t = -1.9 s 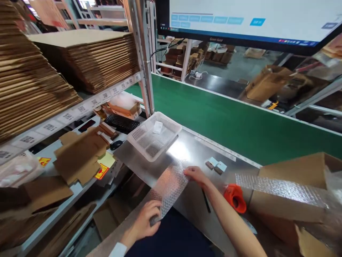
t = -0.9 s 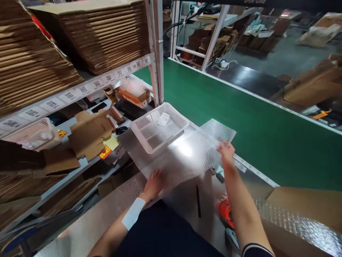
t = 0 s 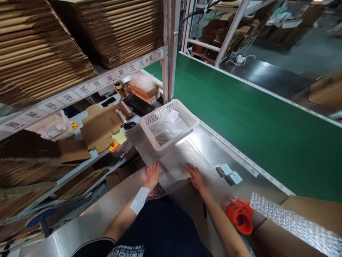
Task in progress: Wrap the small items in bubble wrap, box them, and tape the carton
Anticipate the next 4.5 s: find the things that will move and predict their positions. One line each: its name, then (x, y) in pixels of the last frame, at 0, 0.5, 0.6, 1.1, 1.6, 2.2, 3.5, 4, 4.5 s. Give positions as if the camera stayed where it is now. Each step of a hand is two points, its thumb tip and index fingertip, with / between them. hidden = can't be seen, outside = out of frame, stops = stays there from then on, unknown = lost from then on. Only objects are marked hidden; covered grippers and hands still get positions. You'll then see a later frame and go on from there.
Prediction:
clear bubble wrap sheet: (179, 166) (179, 165) (179, 166) (177, 168) (178, 167) (182, 164) (186, 152) stops
left hand: (160, 172)/(159, 164) (160, 173)/(157, 161) (160, 173)/(157, 161) (160, 173)/(159, 161) (161, 172)/(160, 162) (160, 171)/(163, 164) (168, 170)/(167, 160) (173, 168)/(171, 159) (173, 169)/(173, 158)
right hand: (193, 176)/(184, 167) (186, 175)/(180, 169) (187, 176)/(180, 169) (189, 180)/(181, 172) (187, 178)/(179, 171) (177, 186)/(179, 173) (183, 168)/(180, 169) (185, 171)/(183, 170) (184, 172)/(183, 170)

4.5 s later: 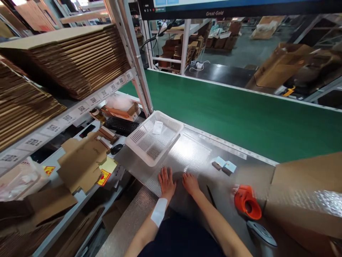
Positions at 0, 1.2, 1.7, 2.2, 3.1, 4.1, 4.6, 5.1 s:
clear bubble wrap sheet: (187, 157) (187, 157) (185, 157) (185, 159) (184, 162) (184, 166) (179, 171) (155, 189)
thin black utility knife: (211, 196) (210, 194) (172, 175) (182, 183) (202, 196) (182, 177) (184, 176) (168, 189)
left hand: (172, 180)/(169, 168) (161, 170)/(165, 164) (159, 170)/(165, 164) unknown
right hand: (184, 178)/(182, 177) (212, 200)/(213, 202) (175, 180)/(173, 177) unknown

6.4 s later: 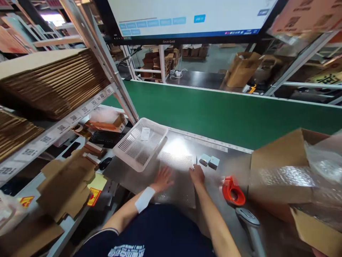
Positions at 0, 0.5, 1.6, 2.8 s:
clear bubble wrap sheet: (177, 178) (178, 163) stops
thin black utility knife: (196, 161) (211, 154) (182, 144) (192, 146)
small light-blue and grey box: (205, 160) (203, 160) (177, 150) (177, 150)
small light-blue and grey box: (214, 163) hidden hidden (184, 151)
left hand: (170, 180)/(172, 172) (171, 178)/(175, 168) (180, 182)/(182, 171) (176, 162)/(178, 155)
right hand: (190, 168)/(190, 167) (206, 164)/(207, 158) (180, 155)/(180, 151) (187, 158)/(187, 151)

